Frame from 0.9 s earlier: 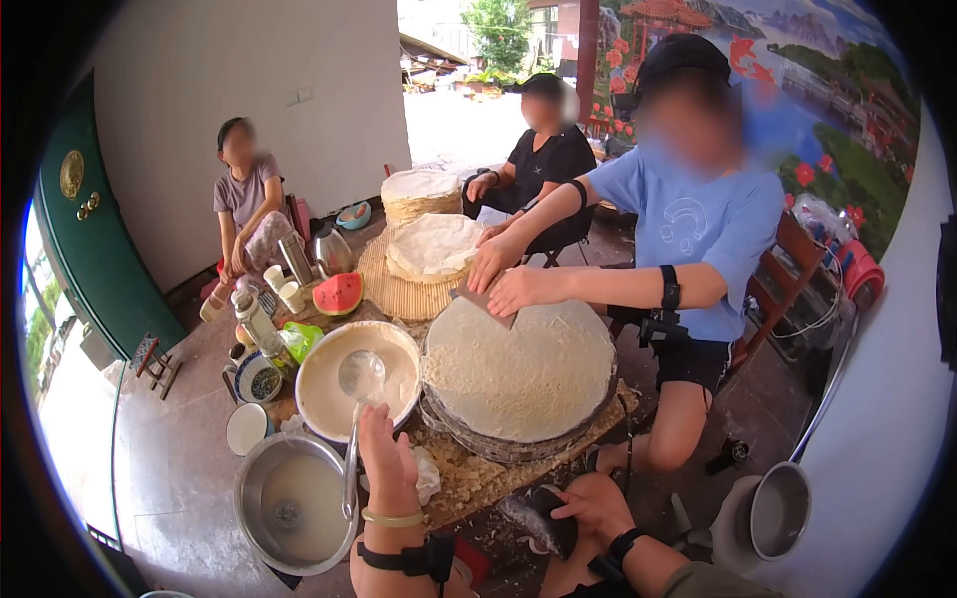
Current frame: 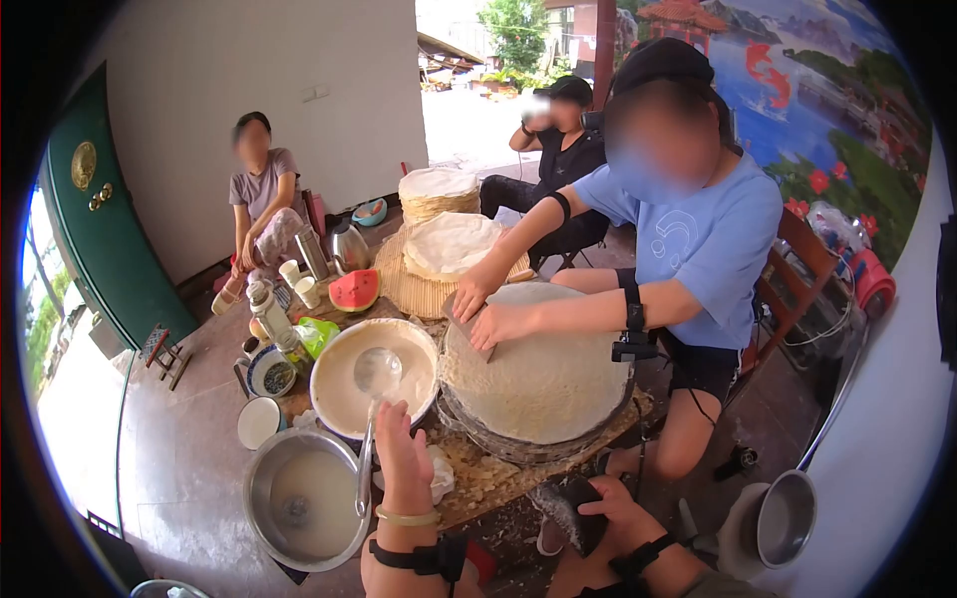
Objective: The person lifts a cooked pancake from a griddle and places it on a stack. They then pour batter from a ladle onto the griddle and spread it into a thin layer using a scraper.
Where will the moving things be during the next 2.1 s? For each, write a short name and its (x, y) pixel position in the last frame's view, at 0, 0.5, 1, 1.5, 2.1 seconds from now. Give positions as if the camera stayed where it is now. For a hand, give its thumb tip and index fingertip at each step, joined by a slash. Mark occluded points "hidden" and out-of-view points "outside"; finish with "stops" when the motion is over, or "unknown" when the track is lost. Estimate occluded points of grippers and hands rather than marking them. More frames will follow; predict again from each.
dark flat batter scraper: (570, 511) (624, 460) (657, 390) (635, 369) (608, 360)
right hand: (583, 512)/(570, 492) (635, 462)/(632, 440) (665, 412)/(671, 393) (650, 386)/(647, 369) (634, 371)/(614, 357)

